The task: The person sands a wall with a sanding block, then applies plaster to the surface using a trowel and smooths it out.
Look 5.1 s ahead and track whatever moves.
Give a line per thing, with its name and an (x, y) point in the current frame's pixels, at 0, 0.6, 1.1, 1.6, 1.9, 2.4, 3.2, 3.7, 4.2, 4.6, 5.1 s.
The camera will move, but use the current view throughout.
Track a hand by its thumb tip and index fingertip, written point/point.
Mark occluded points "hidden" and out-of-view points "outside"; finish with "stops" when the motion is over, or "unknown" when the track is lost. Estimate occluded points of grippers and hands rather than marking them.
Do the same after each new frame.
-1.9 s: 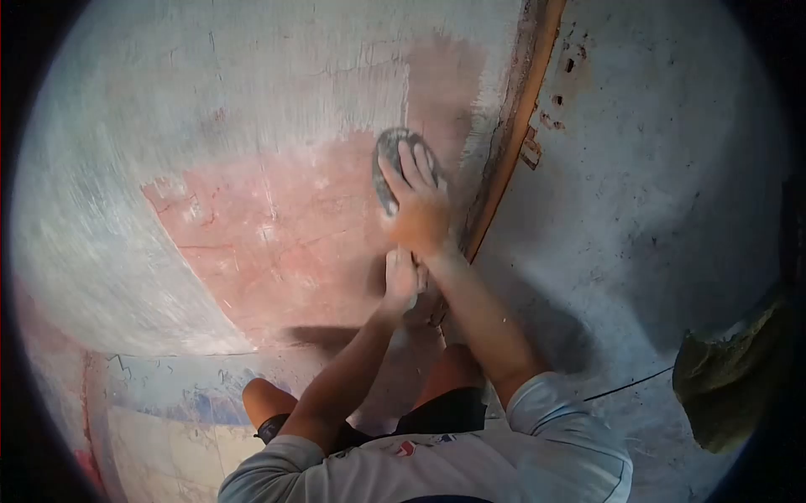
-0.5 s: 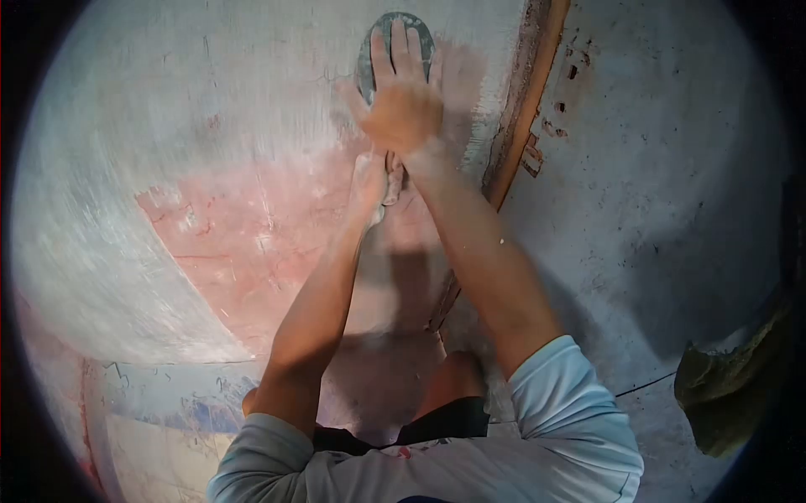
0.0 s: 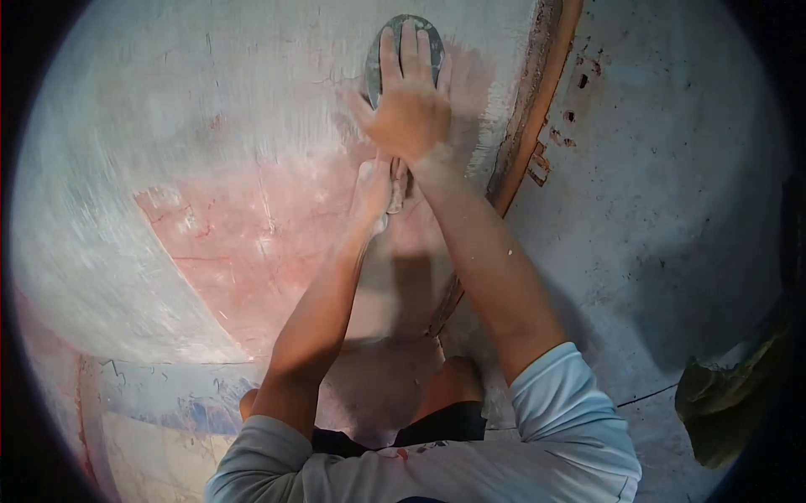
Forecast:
oval metal trowel with wooden handle: (404, 86) (379, 122) (368, 133) (365, 136) (365, 128) (365, 131) (412, 205) (408, 198) (408, 196) (409, 191) (410, 188)
left hand: (376, 154)/(396, 173) (349, 170)/(381, 176) (362, 193)/(372, 213) (338, 203)/(353, 209) (344, 193)/(358, 202) (334, 187)/(344, 209) (410, 247)/(426, 265) (408, 248)/(417, 262) (421, 258)/(427, 268) (419, 257)/(422, 262) (416, 251)/(418, 250)
right hand: (343, 102)/(388, 37) (323, 140)/(360, 75) (320, 151)/(350, 82) (324, 156)/(338, 92) (316, 150)/(332, 83) (321, 150)/(333, 83) (430, 198)/(432, 165) (374, 216)/(401, 152) (391, 211)/(401, 155) (390, 201)/(404, 146) (393, 202)/(402, 145)

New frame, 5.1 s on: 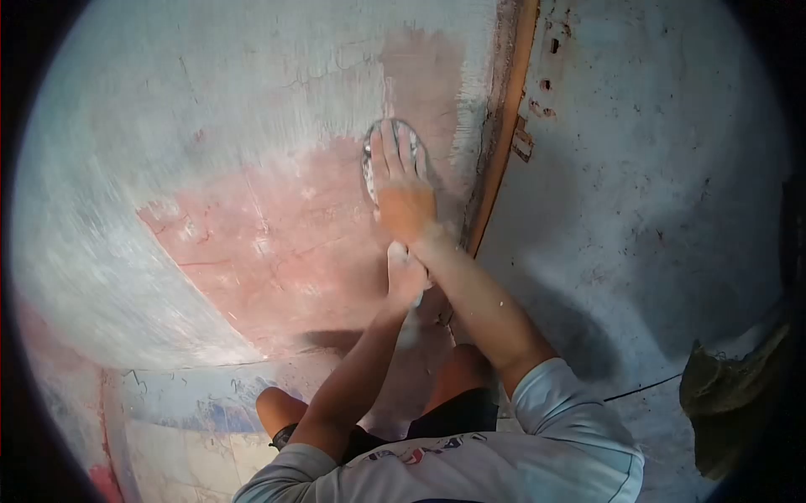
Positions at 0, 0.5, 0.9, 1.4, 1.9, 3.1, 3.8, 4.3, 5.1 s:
oval metal trowel with wooden handle: (395, 177) (395, 185) (393, 148) (391, 142) (393, 136) (402, 164) (390, 188) (395, 183) (393, 166)
left hand: (409, 239)/(412, 239) (421, 227)/(427, 225) (422, 204)/(429, 208) (423, 210)/(432, 214) (425, 198)/(431, 205) (410, 190)/(415, 156) (413, 221)/(423, 199) (422, 215)/(428, 197) (420, 198)/(427, 178)
right hand: (377, 192)/(378, 135) (376, 205)/(377, 147) (374, 165)/(376, 97) (370, 161)/(376, 94) (374, 152)/(375, 88) (418, 243)/(411, 221) (402, 267)/(402, 238) (409, 260)/(411, 227) (415, 242)/(413, 211)

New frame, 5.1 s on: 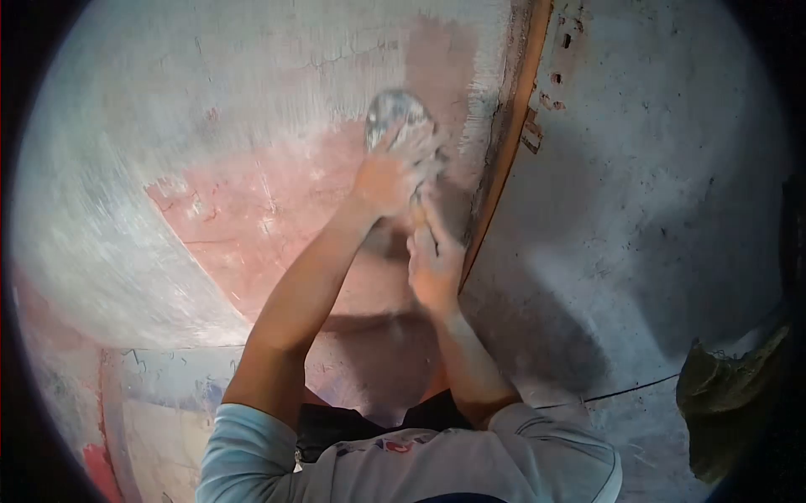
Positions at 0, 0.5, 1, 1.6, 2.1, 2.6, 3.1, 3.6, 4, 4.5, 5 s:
oval metal trowel with wooden handle: (403, 151) (404, 145) (413, 141) (418, 72) (415, 66) (411, 68) (389, 92) (396, 127) (406, 110) (420, 129) (418, 166)
left hand: (428, 184)/(435, 164) (425, 183)/(438, 162) (434, 177)/(450, 158) (443, 104)/(460, 89) (441, 100)/(455, 83) (440, 99)/(455, 80) (419, 127)/(436, 103) (422, 164)/(435, 145) (434, 151)/(449, 129) (442, 165)/(459, 143) (440, 198)/(456, 176)
right hand: (421, 226)/(420, 196) (419, 222)/(420, 192) (420, 220)/(428, 182) (432, 147)/(432, 122) (434, 136)/(432, 110) (427, 141)/(426, 114) (399, 173)/(405, 139) (409, 206)/(411, 175) (418, 191)/(423, 158) (444, 202)/(441, 167) (429, 246)/(432, 213)

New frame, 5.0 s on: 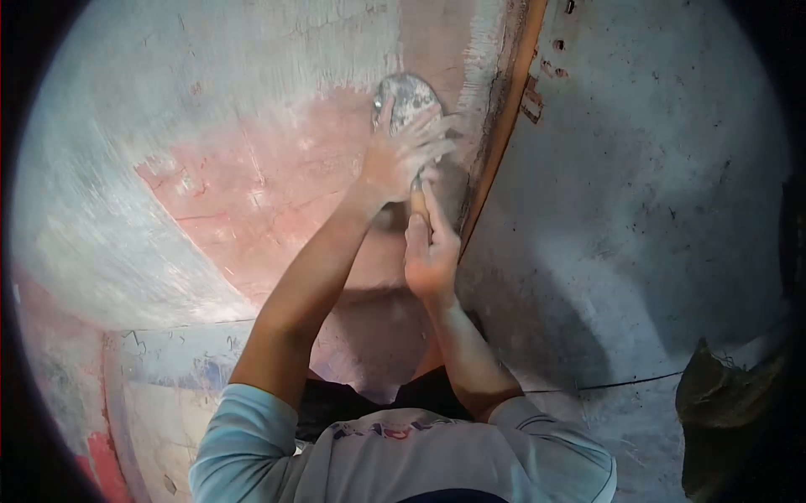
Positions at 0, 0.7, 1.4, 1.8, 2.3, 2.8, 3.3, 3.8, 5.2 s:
oval metal trowel with wooden handle: (409, 133) (417, 119) (411, 126) (413, 125) (409, 104) (414, 67) (413, 36) (412, 20) (415, 19)
left hand: (433, 168)/(451, 145) (450, 154)/(460, 132) (443, 164)/(450, 140) (433, 169)/(451, 144) (432, 149)/(451, 127) (438, 106)/(456, 88) (439, 76)/(457, 64) (444, 60)/(464, 38) (441, 56)/(467, 27)
right hand: (418, 217)/(423, 183) (422, 208)/(432, 171) (411, 215)/(422, 179) (418, 209)/(425, 173) (420, 189)/(422, 160) (433, 140)/(437, 109) (438, 110)/(437, 77) (437, 97)/(437, 59) (444, 83)/(443, 48)

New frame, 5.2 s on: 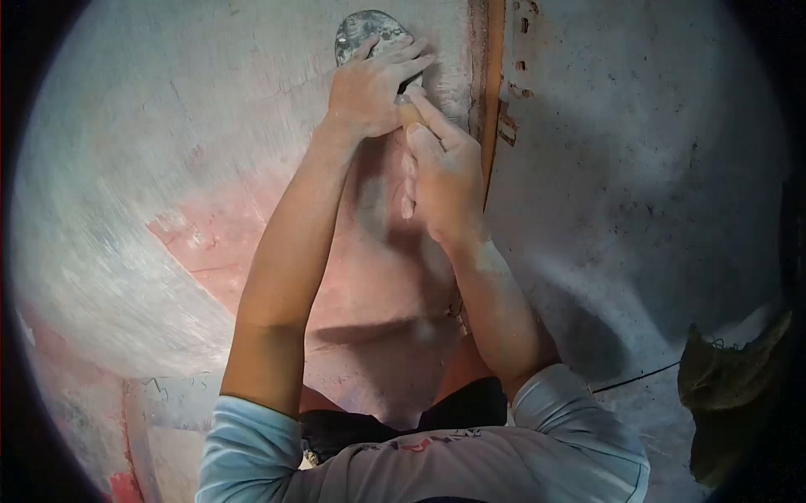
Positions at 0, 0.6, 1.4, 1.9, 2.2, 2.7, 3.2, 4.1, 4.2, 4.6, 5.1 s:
oval metal trowel with wooden handle: (383, 69) (388, 105) (387, 133) (387, 120) (399, 176) (396, 177) (397, 152) (414, 307) (417, 322) (409, 297) (416, 205)
left hand: (413, 99)/(432, 66) (420, 131)/(432, 96) (418, 160)/(427, 128) (421, 150)/(433, 117) (425, 204)/(436, 171) (422, 204)/(435, 170) (423, 186)/(437, 152) outside (239, 4)/outside (326, 131)/(350, 96) (234, 28)/outside
right hand: (414, 128)/(410, 93) (419, 167)/(418, 132) (413, 198)/(412, 167) (414, 180)/(413, 154) (418, 240)/(417, 206) (414, 242)/(414, 211) (417, 219)/(416, 193) (452, 363)/(442, 345) (445, 370)/(437, 358) (422, 343)/(428, 326) (433, 268)/(439, 255)

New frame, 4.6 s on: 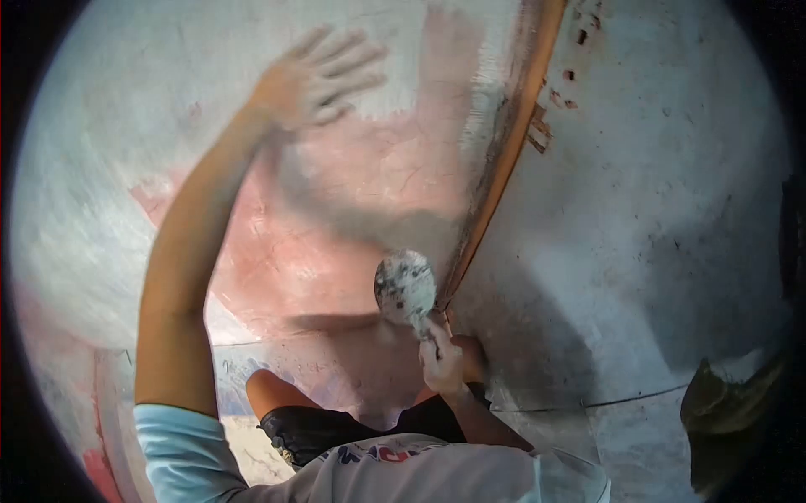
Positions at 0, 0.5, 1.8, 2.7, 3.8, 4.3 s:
oval metal trowel with wooden handle: (408, 294) (433, 199) (416, 169) (409, 148) (416, 153) (413, 159)
left hand: (347, 105)/(382, 70) outside unknown
right hand: (418, 344)/(424, 326) (444, 269)/(451, 256) (434, 238)/(437, 217) (436, 220)/(437, 199) (447, 226)/(446, 206) (437, 228)/(439, 206)

